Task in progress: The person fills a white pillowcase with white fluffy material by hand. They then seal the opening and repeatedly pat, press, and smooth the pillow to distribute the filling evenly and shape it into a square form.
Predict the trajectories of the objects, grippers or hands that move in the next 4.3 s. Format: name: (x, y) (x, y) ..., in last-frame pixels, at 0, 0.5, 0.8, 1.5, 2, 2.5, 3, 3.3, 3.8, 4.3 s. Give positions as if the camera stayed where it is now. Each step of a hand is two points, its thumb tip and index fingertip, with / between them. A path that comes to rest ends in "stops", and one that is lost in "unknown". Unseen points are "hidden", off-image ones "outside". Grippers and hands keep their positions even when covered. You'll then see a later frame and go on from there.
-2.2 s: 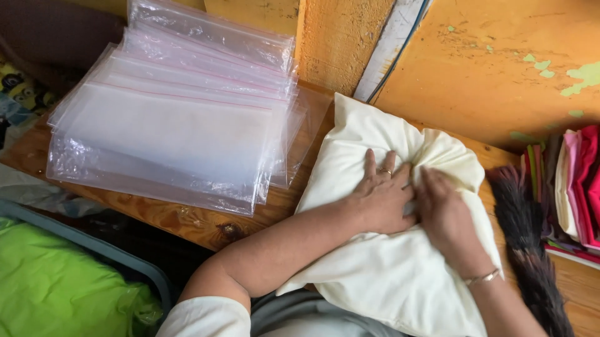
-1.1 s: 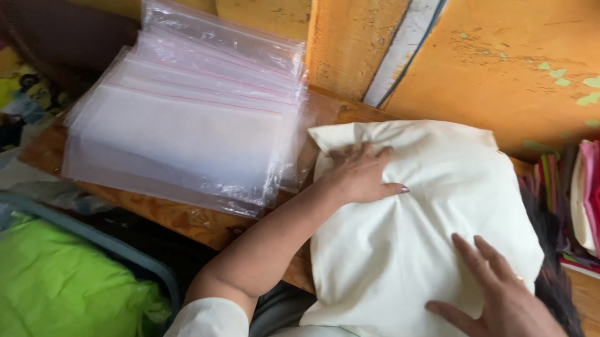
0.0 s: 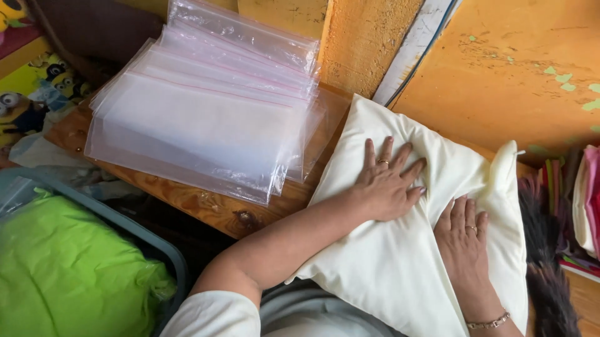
cream-white square pillow: (417, 225) (415, 223) (417, 225) (422, 227) (423, 214) (412, 225) (405, 215) (403, 217) (425, 231) (415, 221)
left hand: (424, 187)/(422, 157) (418, 189)/(420, 160) (430, 186)/(425, 149) (430, 211)/(432, 168) (431, 205)/(420, 147) (419, 202)/(414, 176) (423, 187)/(402, 144) (407, 184)/(404, 173) (429, 211)/(435, 197) (424, 192)/(414, 171)
right hand: (441, 227)/(455, 197) (427, 203)/(451, 186) (500, 192)/(524, 214) (474, 218)/(479, 218) (475, 201)/(504, 198) (452, 200)/(474, 208) (458, 179)/(459, 165) (438, 192)/(456, 187) (491, 181)/(536, 152) (477, 189)/(500, 160)

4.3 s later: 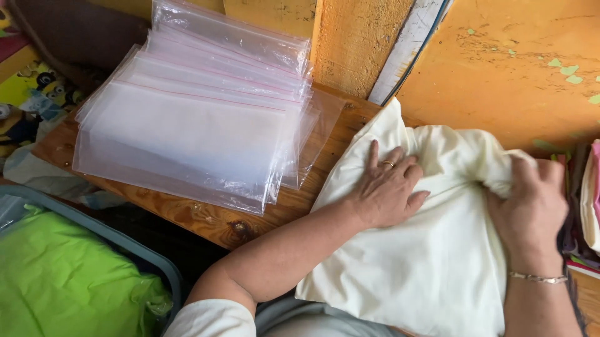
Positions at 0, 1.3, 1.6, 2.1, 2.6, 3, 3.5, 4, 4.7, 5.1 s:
cream-white square pillow: (417, 225) (432, 234) (440, 243) (449, 233) (426, 234) (425, 238) (428, 224) (427, 215) (426, 224) (416, 251)
left hand: (425, 195)/(415, 173) (435, 186)/(432, 161) (422, 212)/(423, 174) (416, 210)/(408, 147) (422, 231)/(414, 204) (400, 245)/(401, 217) (394, 261)/(391, 191) (375, 228)/(373, 193) (380, 241)/(364, 217) (425, 208)/(416, 151)
right hand: (481, 189)/(505, 158) (443, 243)/(451, 217) (456, 222)/(482, 192) (481, 230)/(509, 186) (438, 251)/(438, 218) (433, 262)/(443, 229) (462, 304)/(475, 241) (487, 274)/(495, 255) (439, 280)/(441, 253) (460, 250)/(475, 189)

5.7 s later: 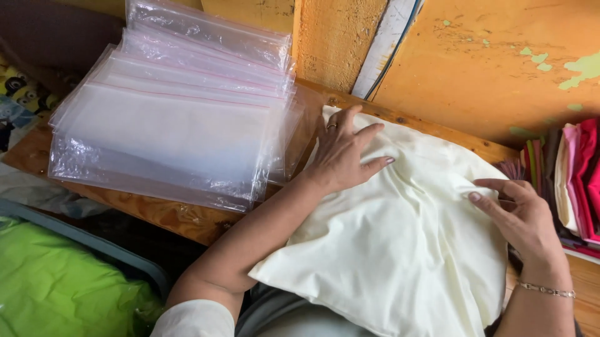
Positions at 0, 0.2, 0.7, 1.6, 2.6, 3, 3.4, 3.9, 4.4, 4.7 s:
cream-white square pillow: (394, 229) (390, 222) (398, 220) (391, 214) (403, 215) (409, 218) (415, 206) (417, 195) (420, 196) (429, 196)
left hand: (393, 163)/(383, 130) (416, 169)/(401, 123) (408, 157)/(398, 112) (391, 174)/(389, 140) (389, 197)/(398, 182) (377, 215)/(379, 163) (382, 206)/(371, 204) (372, 275)/(368, 226) (377, 229)/(373, 198) (385, 229)/(374, 216)
right hand: (471, 198)/(477, 180) (441, 196)/(449, 153) (486, 187)/(506, 161) (404, 293)/(416, 223) (419, 227)/(417, 217) (460, 289)/(481, 214) (445, 247)/(461, 250) (422, 294)/(428, 271) (457, 292)/(468, 241) (415, 259)/(429, 253)

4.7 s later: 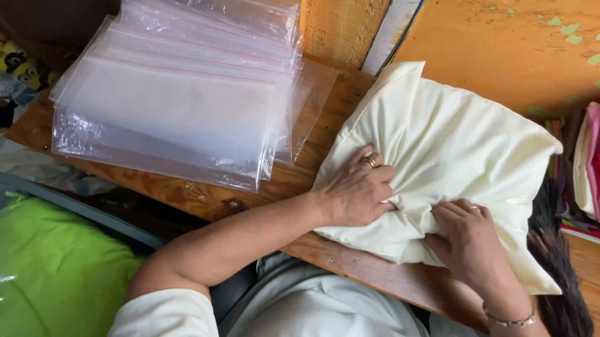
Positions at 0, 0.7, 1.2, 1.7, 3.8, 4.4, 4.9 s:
cream-white square pillow: (441, 178) (441, 168) (436, 175) (437, 181) (454, 172) (439, 166) (407, 209)
left hand: (394, 211)/(382, 197) (413, 143)/(411, 143) (408, 139)/(408, 161) (402, 156)/(405, 154) (325, 217)/(332, 197) (405, 196)/(414, 152) (419, 167)/(401, 157)
right hand: (422, 241)/(437, 236) (391, 213)/(388, 206) (396, 211)/(390, 199) (350, 227)/(337, 218) (589, 255)/(572, 245) (449, 192)/(470, 162) (497, 190)/(502, 168)

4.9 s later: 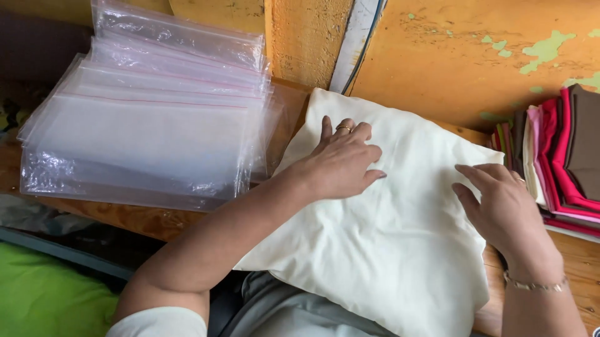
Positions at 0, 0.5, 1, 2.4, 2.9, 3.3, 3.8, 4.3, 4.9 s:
cream-white square pillow: (380, 215) (382, 217) (375, 213) (392, 214) (382, 217) (384, 206) (377, 200) (375, 201) (371, 197)
left hand: (384, 174)/(367, 167) (372, 163)/(359, 149) (395, 187)/(389, 174) (377, 164)/(368, 129) (352, 149)/(353, 142) (359, 127)/(350, 107) (376, 165)/(371, 133) (374, 164)/(370, 133) (372, 162)/(365, 131)
right hand: (458, 189)/(461, 168) (435, 163)/(445, 151) (404, 190)/(421, 178) (415, 188)/(413, 178) (436, 179)/(438, 170) (514, 153)/(516, 142) (389, 182)/(407, 150) stops

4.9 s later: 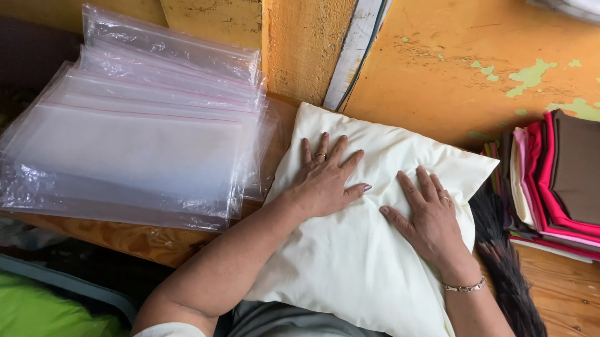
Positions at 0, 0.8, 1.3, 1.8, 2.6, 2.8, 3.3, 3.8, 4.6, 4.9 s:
cream-white square pillow: (366, 220) (367, 241) (365, 240) (369, 248) (388, 236) (386, 233) (377, 227) (372, 218) (373, 218) (365, 222)
left hand: (367, 186)/(360, 154) (339, 168)/(340, 151) (365, 186)/(362, 180) (362, 182)/(357, 185) (352, 243)/(334, 234) (366, 189)/(350, 174) (387, 195)/(368, 188) (376, 173)/(362, 154) (386, 179)/(381, 150) (387, 193)/(378, 166)
right hand: (380, 209)/(399, 173) (464, 214)/(493, 176) (384, 202)/(384, 182) (397, 192)/(396, 182) (504, 263)/(499, 230) (475, 224)/(480, 199) (398, 182)/(403, 169) (398, 190)/(405, 170) (437, 181)/(462, 166) (381, 193)/(383, 177)

